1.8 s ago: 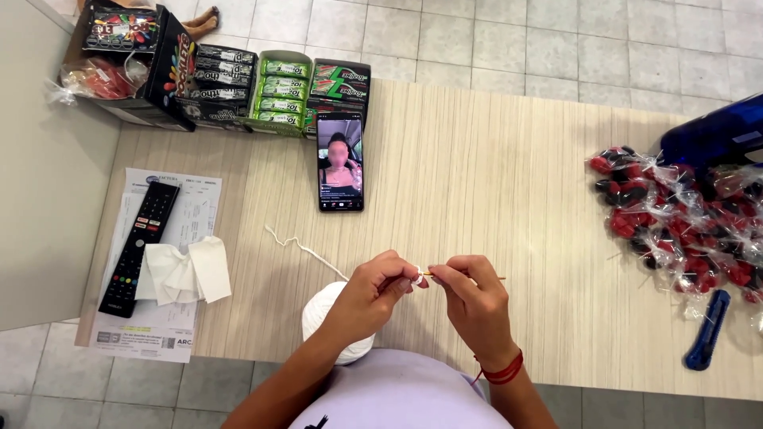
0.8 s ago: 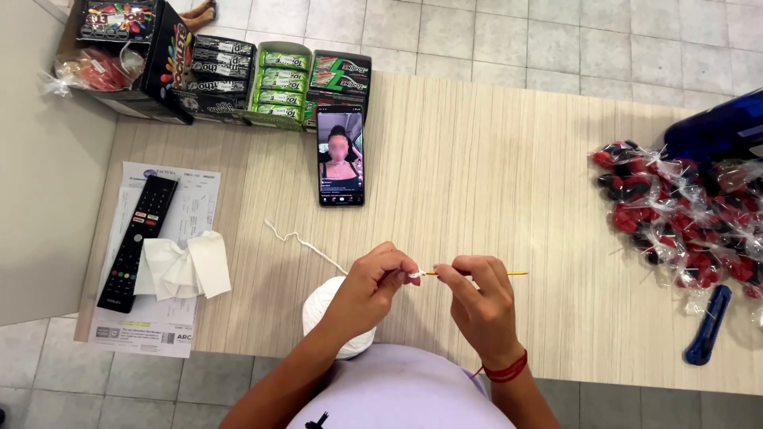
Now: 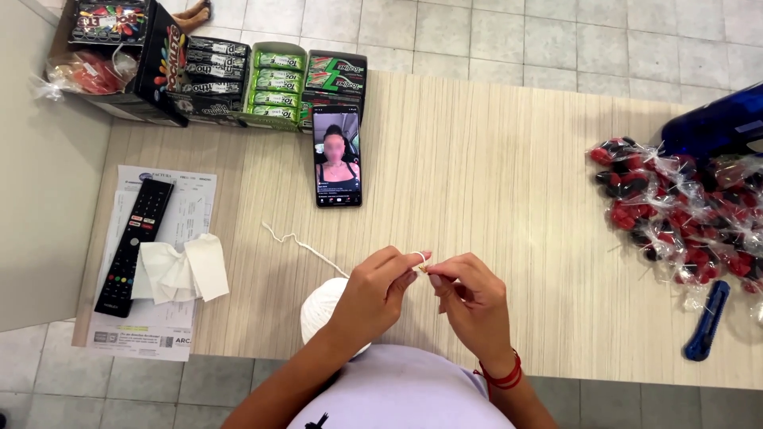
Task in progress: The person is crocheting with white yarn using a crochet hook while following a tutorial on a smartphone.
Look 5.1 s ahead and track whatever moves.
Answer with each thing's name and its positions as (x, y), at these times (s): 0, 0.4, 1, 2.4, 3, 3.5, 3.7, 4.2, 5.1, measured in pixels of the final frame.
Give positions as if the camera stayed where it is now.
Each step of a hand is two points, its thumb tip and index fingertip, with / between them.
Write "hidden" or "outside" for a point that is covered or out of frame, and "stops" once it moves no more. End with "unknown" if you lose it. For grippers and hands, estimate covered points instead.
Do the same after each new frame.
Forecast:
gold crochet hook: (451, 278) (452, 273) (466, 272) (456, 276) (455, 281) (455, 285) (455, 285) (453, 277) (476, 269)
white yarn crochet chain: (420, 265) (425, 262) (424, 265) (414, 289) (425, 273) (419, 273) (423, 268) (428, 260) (418, 269)
left hand: (409, 272)/(429, 254) (413, 279)/(434, 254) (409, 278)/(426, 264) (401, 284)/(413, 295) (417, 282)/(431, 272) (430, 285)/(435, 262) (428, 275)/(435, 267) (430, 267)/(433, 264) (409, 262)/(420, 270)
right hand: (435, 274)/(426, 273) (441, 264)/(435, 264) (443, 260)/(440, 259) (437, 278)/(428, 284) (443, 282)/(432, 272) (437, 279)/(434, 272) (436, 280)/(433, 273) (434, 267)/(434, 267) (448, 261)/(439, 263)

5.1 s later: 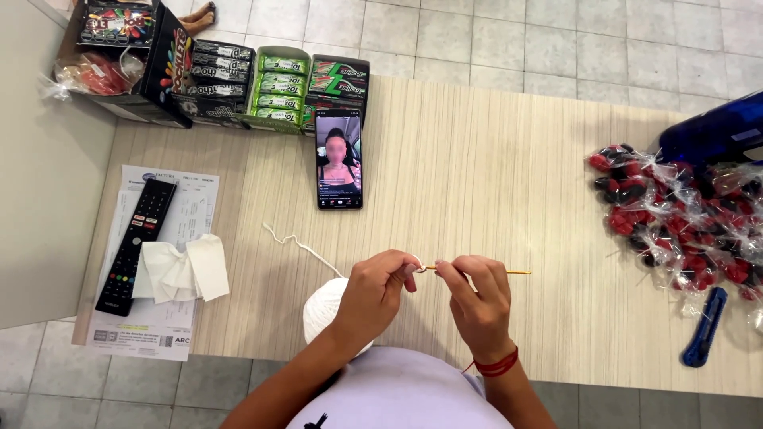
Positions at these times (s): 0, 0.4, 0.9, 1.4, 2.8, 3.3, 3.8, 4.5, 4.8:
gold crochet hook: (476, 271) (465, 271) (453, 280) (456, 274) (450, 292) (449, 292) (452, 289) (450, 289) (445, 292)
left hand: (410, 263)/(421, 270) (411, 261)/(417, 281) (415, 269)/(433, 259) (413, 271)/(436, 246) (397, 265)/(422, 259) stops
right hand: (448, 262)/(439, 264) (442, 268)/(435, 268) (441, 274)/(435, 267) (442, 266)/(438, 264) (433, 285)/(426, 281) (431, 280)/(425, 282) (437, 279)/(431, 280) (436, 279)/(430, 280) (431, 281)/(426, 283)

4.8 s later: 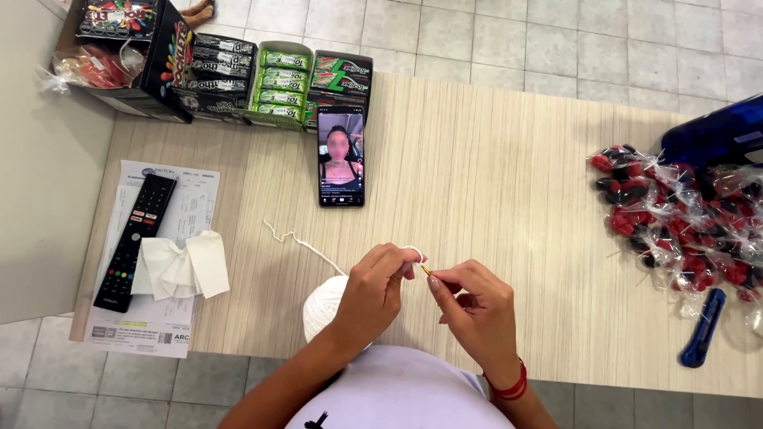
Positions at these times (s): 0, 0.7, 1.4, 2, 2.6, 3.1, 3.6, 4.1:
gold crochet hook: (447, 291) (450, 283) (455, 277) (474, 270) (461, 275) (459, 282) (462, 283) (463, 277)
white yarn crochet chain: (417, 260) (422, 260) (427, 258) (421, 265) (416, 282) (422, 285) (432, 270) (431, 255)
left hand: (399, 261)/(422, 263) (415, 268)/(427, 258) (403, 272)/(434, 246) (403, 265)/(423, 267) (392, 281)/(414, 290) (396, 275)/(422, 291) (420, 273)/(438, 266) (423, 257)/(429, 247)
right hand: (433, 280)/(428, 282) (435, 271)/(433, 254) (438, 266)/(437, 261) (452, 258)/(440, 259) (443, 273)/(434, 277) (445, 277)/(437, 284) (445, 280)/(441, 273) (446, 267)/(440, 262)

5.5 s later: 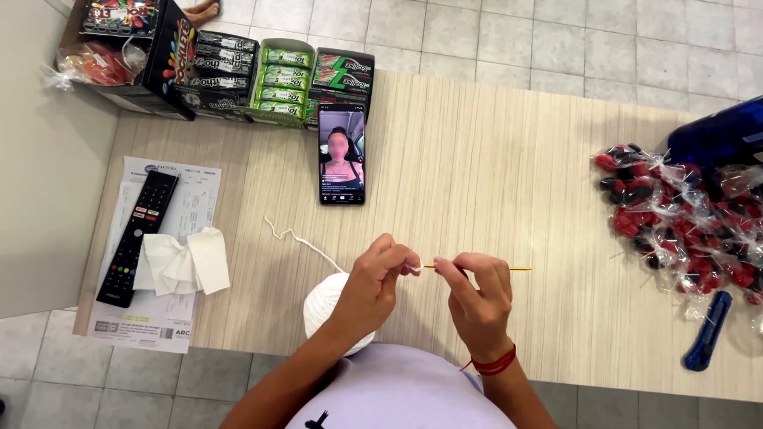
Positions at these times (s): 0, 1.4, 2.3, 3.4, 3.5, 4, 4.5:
gold crochet hook: (475, 268) (458, 274) (460, 267) (455, 275) (456, 275) (465, 274) (453, 278)
white yarn crochet chain: (415, 268) (426, 260) (429, 251) (418, 257) (418, 258) (407, 265) (418, 264)
left hand: (400, 259)/(420, 270) (413, 262)/(428, 262) (396, 259)/(430, 241) (414, 258)/(415, 258) (415, 259)/(416, 259) (409, 254)/(411, 269) (415, 263)/(423, 265)
right hand: (451, 257)/(439, 262) (440, 270)/(432, 261) (443, 259)/(438, 254) (430, 262)/(431, 260) (430, 263)/(432, 260) (447, 260)/(430, 262) (434, 271)/(425, 259)

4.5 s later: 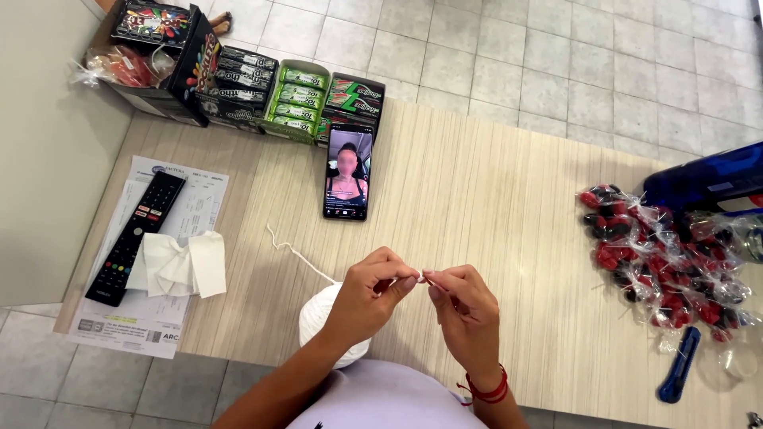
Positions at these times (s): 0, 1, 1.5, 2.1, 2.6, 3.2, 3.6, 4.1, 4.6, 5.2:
gold crochet hook: (452, 294) (454, 289) (456, 283) (462, 284) (472, 288) (451, 296) (454, 292) (456, 286) (456, 287) (473, 284)
white yarn crochet chain: (420, 279) (424, 269) (426, 268) (421, 273) (414, 278) (410, 297) (420, 279) (429, 268) (421, 277) (415, 284)
left hand: (416, 278)/(424, 280) (419, 266)/(419, 262) (410, 279)/(428, 261) (407, 273)/(422, 273) (403, 277)/(417, 283) (397, 297)/(409, 303) (411, 280)/(427, 275) (412, 281)/(433, 261) (402, 289)/(428, 273) (401, 284)/(420, 288)
right hand: (434, 287)/(426, 274) (435, 278)/(431, 278) (436, 273)/(433, 273) (441, 272)/(439, 271) (457, 275)/(434, 274) (432, 290)/(424, 296) (435, 289)/(427, 280) (442, 277)/(436, 272) (439, 275)/(439, 275) (459, 276)/(439, 279)

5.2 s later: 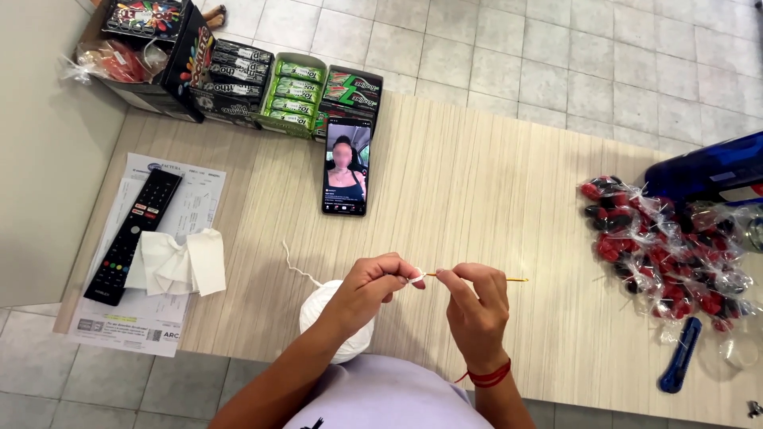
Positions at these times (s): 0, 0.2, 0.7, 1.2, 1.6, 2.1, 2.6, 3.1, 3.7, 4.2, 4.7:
gold crochet hook: (475, 278) (465, 278) (454, 281) (455, 279) (458, 280) (473, 276) (471, 272) (455, 283) (456, 281) (459, 277) (477, 272)
white yarn crochet chain: (416, 279) (415, 279) (422, 272) (427, 261) (424, 273) (422, 276) (417, 282) (421, 273) (427, 262) (422, 274) (421, 277)
left hand: (402, 279)/(421, 283) (399, 278)/(416, 285) (408, 281)/(427, 268) (410, 277)/(432, 251) (411, 286)/(432, 263) (404, 290)/(429, 269) (400, 282)/(418, 287) (402, 283)/(427, 270) (404, 281)/(431, 247) (406, 288)/(433, 263) (402, 291)/(431, 269)
right hand: (461, 270)/(440, 273) (446, 272)/(440, 276) (437, 278)/(430, 269) (437, 268)/(434, 265) (443, 266)/(441, 265) (450, 261)/(446, 265) (449, 268)/(443, 274) (440, 280)/(428, 269) (439, 270)/(435, 269) (442, 263)/(440, 261) (453, 259)/(448, 261)

